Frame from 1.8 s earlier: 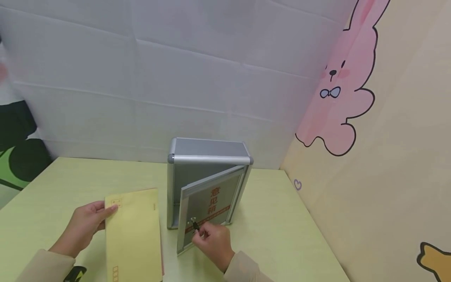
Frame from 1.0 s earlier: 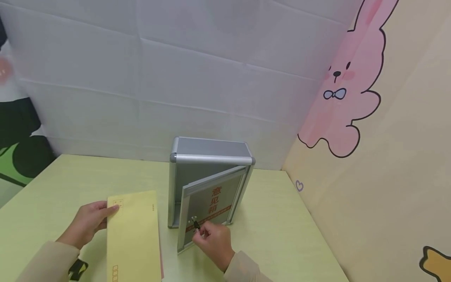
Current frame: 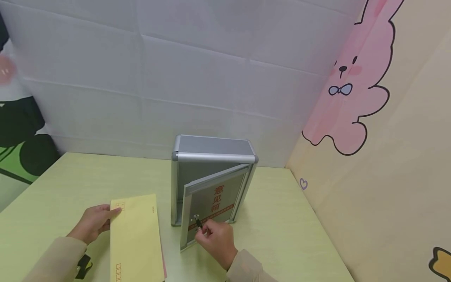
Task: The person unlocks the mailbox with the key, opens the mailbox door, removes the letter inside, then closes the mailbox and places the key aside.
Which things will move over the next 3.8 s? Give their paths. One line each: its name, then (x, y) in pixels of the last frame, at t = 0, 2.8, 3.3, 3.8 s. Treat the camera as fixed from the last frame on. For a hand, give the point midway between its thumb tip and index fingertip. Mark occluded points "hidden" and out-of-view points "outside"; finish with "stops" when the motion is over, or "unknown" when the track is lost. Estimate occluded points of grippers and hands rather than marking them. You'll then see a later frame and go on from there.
stack of yellow and pink envelopes: (137, 240) hidden hidden (136, 253)

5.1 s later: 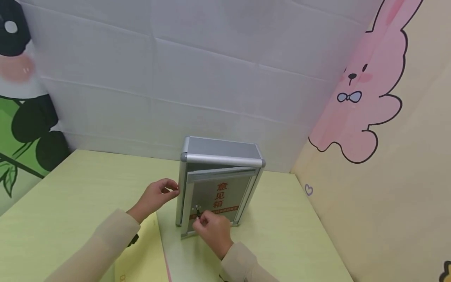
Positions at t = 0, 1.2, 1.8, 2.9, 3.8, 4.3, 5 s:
black-headed keys: (199, 213) (196, 204) stops
right hand: (194, 221) (191, 213) (188, 209) (185, 207) (190, 206) stops

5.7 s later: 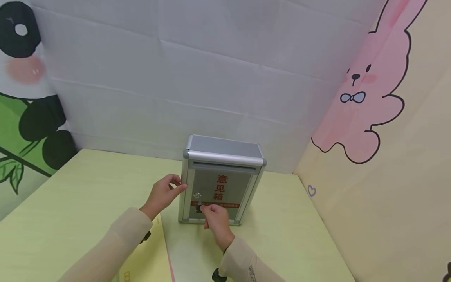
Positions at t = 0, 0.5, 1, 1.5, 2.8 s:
black-headed keys: (199, 208) (203, 222) (202, 236) (205, 249) (206, 250)
right hand: (195, 210) (200, 223) (200, 240) (205, 249) (208, 252)

